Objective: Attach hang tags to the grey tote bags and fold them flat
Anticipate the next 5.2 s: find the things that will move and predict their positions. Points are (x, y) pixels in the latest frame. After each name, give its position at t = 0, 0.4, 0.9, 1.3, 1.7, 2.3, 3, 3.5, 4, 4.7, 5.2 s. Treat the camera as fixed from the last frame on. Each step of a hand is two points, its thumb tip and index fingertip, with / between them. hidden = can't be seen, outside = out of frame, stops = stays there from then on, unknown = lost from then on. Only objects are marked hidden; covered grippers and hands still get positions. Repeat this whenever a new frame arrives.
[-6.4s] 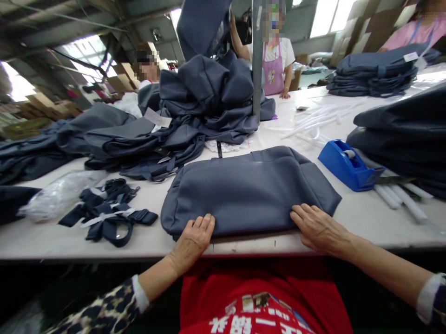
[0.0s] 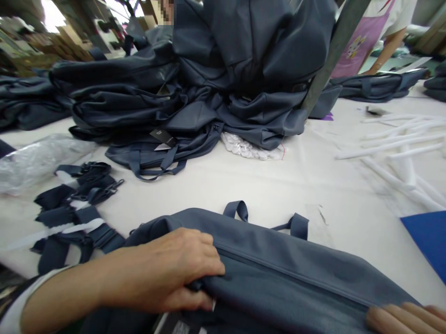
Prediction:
grey tote bag: hidden (258, 292) (258, 279) (253, 281) (254, 277) (263, 290) (274, 288) (265, 278) (260, 282) (212, 262) (196, 268)

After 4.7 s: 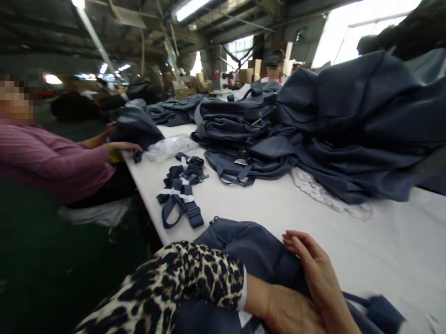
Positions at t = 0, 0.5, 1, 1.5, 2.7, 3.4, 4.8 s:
grey tote bag: (268, 288) (263, 282) (248, 273) (270, 301) outside outside outside
left hand: outside (272, 259)/(272, 237) (244, 239)/(234, 235) (251, 223)/(258, 214) outside/(283, 316) outside/(279, 317) (313, 307)/(322, 282)
right hand: (287, 237)/(283, 234) (273, 248)/(273, 245) (275, 262)/(273, 254) (273, 246)/(276, 240) (276, 245)/(278, 240) (284, 298)/(293, 313) (310, 303)/(314, 296)

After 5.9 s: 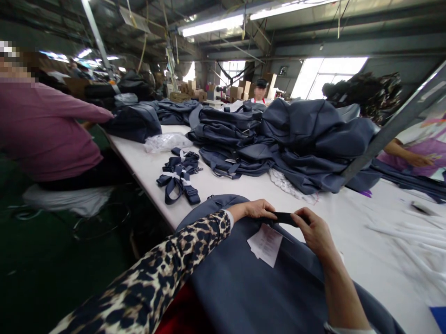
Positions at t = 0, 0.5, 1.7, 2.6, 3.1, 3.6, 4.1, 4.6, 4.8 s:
grey tote bag: (282, 280) (279, 281) (282, 288) (283, 290) (277, 290) (279, 298) (281, 306) (276, 306) (275, 312)
left hand: (279, 221)/(276, 223) (281, 219)/(280, 224) (271, 239)/(268, 227) (261, 246)/(256, 228) (258, 246)/(258, 221) (255, 233)/(258, 220) (249, 233)/(263, 226) (254, 240)/(265, 238) (257, 249)/(267, 247)
right hand: (293, 215)/(295, 220) (296, 213)/(299, 220) (275, 233)/(280, 236) (283, 226)/(287, 231) (274, 233)/(278, 237) (258, 244)/(258, 241) (257, 266)/(250, 256) (282, 250)/(288, 234) (275, 248)/(283, 230)

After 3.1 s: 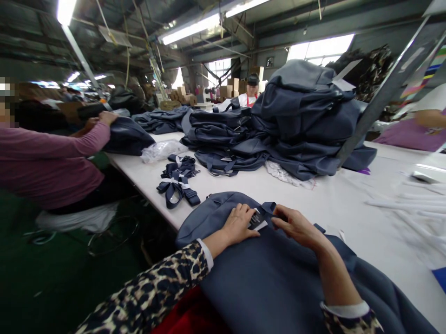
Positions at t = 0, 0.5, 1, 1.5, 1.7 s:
grey tote bag: (279, 272) (282, 279) (284, 286) (281, 287) (280, 293)
left hand: (259, 235)/(256, 212) (255, 223)/(256, 211) (249, 224)/(261, 215) (254, 230)/(264, 226) (257, 238)/(267, 235)
right hand: (270, 220)/(274, 223) (256, 233)/(256, 229) (258, 252)/(251, 245) (281, 235)/(286, 220) (275, 234)/(282, 216)

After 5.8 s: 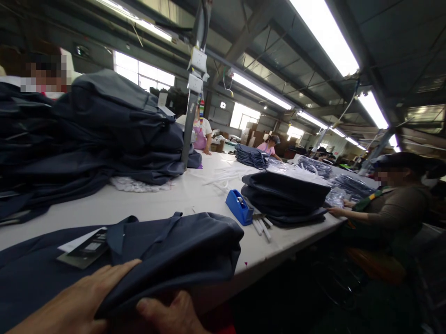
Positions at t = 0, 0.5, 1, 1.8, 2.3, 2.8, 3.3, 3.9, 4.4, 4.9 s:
grey tote bag: (125, 260) (134, 234) (159, 182) (152, 255) (150, 256) (145, 260) (135, 258) (137, 260) (140, 259) (141, 267)
right hand: (139, 305)/(141, 281) (162, 241)/(174, 222) (138, 187)/(150, 155) (168, 198)/(171, 188) (157, 202)/(161, 201) (144, 219)/(147, 219) unknown

